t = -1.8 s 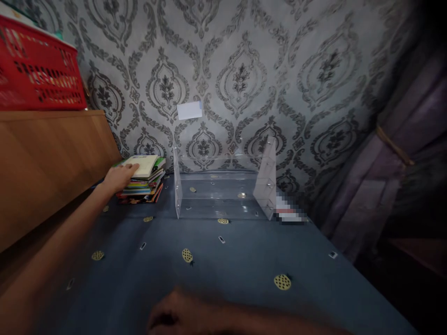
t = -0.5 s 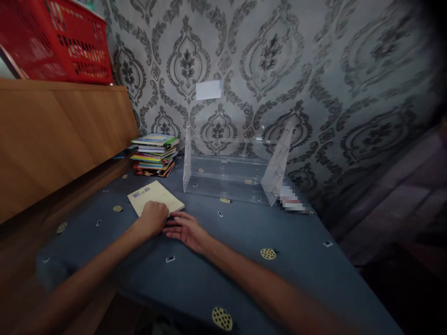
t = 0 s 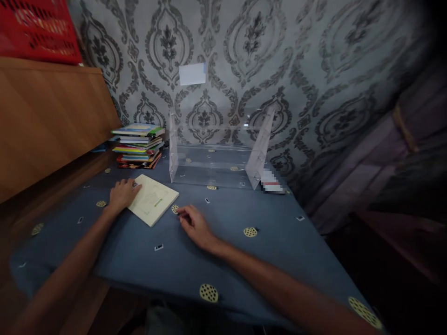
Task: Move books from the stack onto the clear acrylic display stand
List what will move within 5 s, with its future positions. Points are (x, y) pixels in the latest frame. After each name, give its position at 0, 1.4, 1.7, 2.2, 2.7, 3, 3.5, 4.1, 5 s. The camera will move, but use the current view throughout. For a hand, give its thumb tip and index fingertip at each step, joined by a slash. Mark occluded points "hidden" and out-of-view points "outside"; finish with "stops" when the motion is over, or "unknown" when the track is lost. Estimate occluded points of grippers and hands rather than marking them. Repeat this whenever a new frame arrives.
cream and green paperback book: (150, 199) (201, 214) (206, 215) stops
left hand: (141, 184)/(134, 183) (179, 206)/(177, 206) (180, 208)/(181, 206) (178, 209)/(181, 210) (181, 209)/(184, 206) (204, 205)/(208, 201) (173, 195)/(181, 193) stops
right hand: (181, 219)/(176, 214) (221, 216)/(219, 207) (223, 213)/(222, 203) (176, 214)/(176, 198) (231, 212)/(228, 198) (233, 212)/(228, 200) (226, 212)/(220, 202) (179, 229)/(170, 224) (210, 206)/(207, 194)

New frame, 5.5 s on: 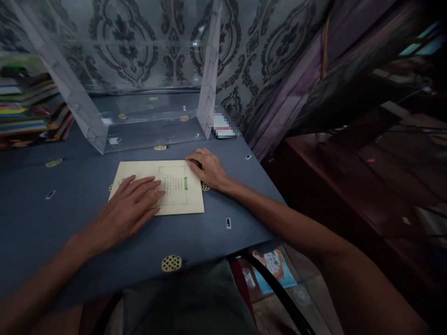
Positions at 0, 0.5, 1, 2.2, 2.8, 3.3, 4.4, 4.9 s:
cream and green paperback book: (157, 187) (157, 187) (156, 196) (155, 206) (152, 206) (151, 202) (158, 193) (159, 192)
left hand: (153, 206)/(164, 194) (162, 205)/(172, 192) (158, 215)/(167, 197) (136, 195)/(126, 172) (134, 192)/(126, 174) (138, 191)/(140, 174) (142, 205)/(156, 188) (132, 201)/(152, 188)
right hand: (186, 165)/(182, 162) (189, 192)/(187, 156) (196, 175)/(191, 172) (157, 180)/(152, 163) (172, 234)/(165, 199) (173, 234)/(167, 194) (185, 171)/(173, 171) (137, 176)/(124, 168)

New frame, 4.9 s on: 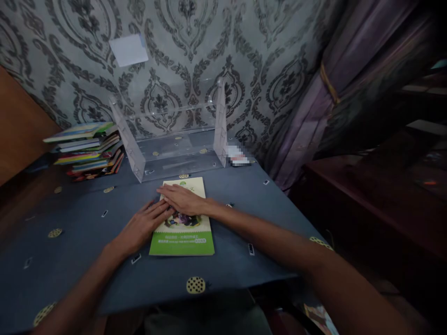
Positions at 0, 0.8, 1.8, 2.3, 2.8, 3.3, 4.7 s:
cream and green paperback book: (182, 214) (176, 213) (178, 216) (175, 217) (176, 217) (176, 216) (171, 219)
left hand: (160, 221)/(176, 210) (157, 217)/(168, 205) (181, 219)/(179, 204) (202, 208)/(196, 196) (202, 204)/(196, 200) (202, 203)/(196, 200) (201, 209)/(196, 201)
right hand: (165, 199)/(156, 193) (188, 239)/(179, 220) (203, 182)/(198, 186) (212, 174)/(205, 180) (215, 173)/(206, 180) (217, 175)/(208, 182) (209, 191)/(206, 196)

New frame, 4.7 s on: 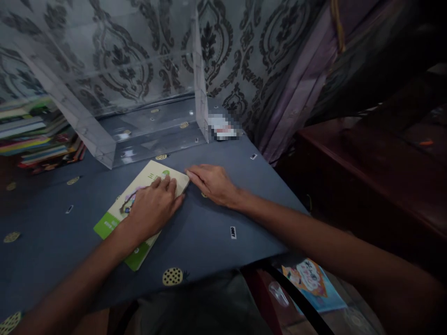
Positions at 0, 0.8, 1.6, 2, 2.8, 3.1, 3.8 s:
cream and green paperback book: (144, 209) (141, 209) (137, 207) (137, 198) (137, 194) stops
left hand: (179, 194)/(174, 185) (166, 209)/(166, 183) (165, 257)/(170, 213) (168, 240)/(172, 206) (160, 234)/(163, 209) (158, 231)/(163, 211) (150, 228)/(163, 212)
right hand: (186, 173)/(185, 178) (172, 172)/(168, 169) (174, 204)/(172, 192) (175, 223)/(172, 213) (171, 271)/(176, 285) (159, 192)/(148, 198) (162, 201)/(153, 208)

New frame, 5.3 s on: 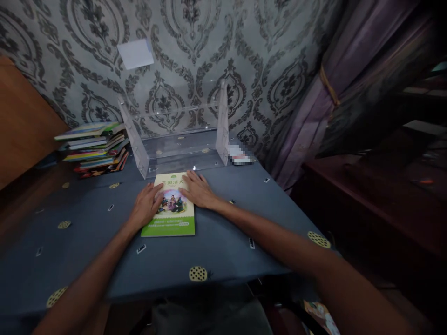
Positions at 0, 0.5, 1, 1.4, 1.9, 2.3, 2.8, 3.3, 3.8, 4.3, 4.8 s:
cream and green paperback book: (171, 202) (173, 204) (176, 206) (172, 207) (169, 211) (168, 210) (165, 215) (167, 214) stops
left hand: (162, 194)/(162, 186) (155, 190)/(154, 184) (157, 191)/(159, 184) (156, 189)/(157, 187) (161, 192)/(161, 185) (190, 218)/(182, 193) (180, 228)/(189, 207) (198, 210)/(198, 194) (198, 210)/(198, 194) (199, 211)/(198, 196) (178, 223)/(191, 213)
right hand: (179, 191)/(180, 179) (181, 188)/(182, 180) (182, 183)/(184, 173) (183, 178)/(183, 177) (184, 181)/(180, 182) (184, 184)/(182, 183) (201, 188)/(200, 186) (209, 187)/(198, 182) (211, 186)/(199, 179) (207, 190)/(199, 189) (207, 193)/(199, 192)

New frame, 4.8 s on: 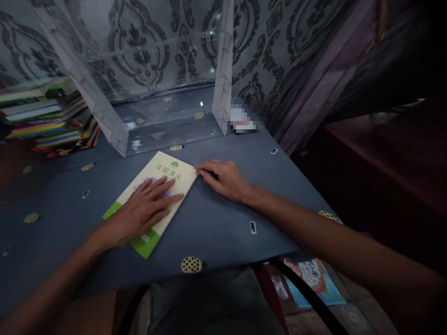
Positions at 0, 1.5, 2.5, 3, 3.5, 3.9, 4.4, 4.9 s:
cream and green paperback book: (153, 199) (158, 197) (162, 193) (202, 142) (203, 148) (195, 82) hidden outside
left hand: (166, 210)/(182, 197) (133, 180)/(141, 179) (133, 165)/(147, 165) (173, 107)/(179, 129) unknown
right hand: (200, 172)/(191, 170) (158, 174)/(167, 159) (181, 185)/(193, 157) (229, 135)/(221, 124) (236, 133)/(220, 130) (248, 44)/(232, 70) unknown

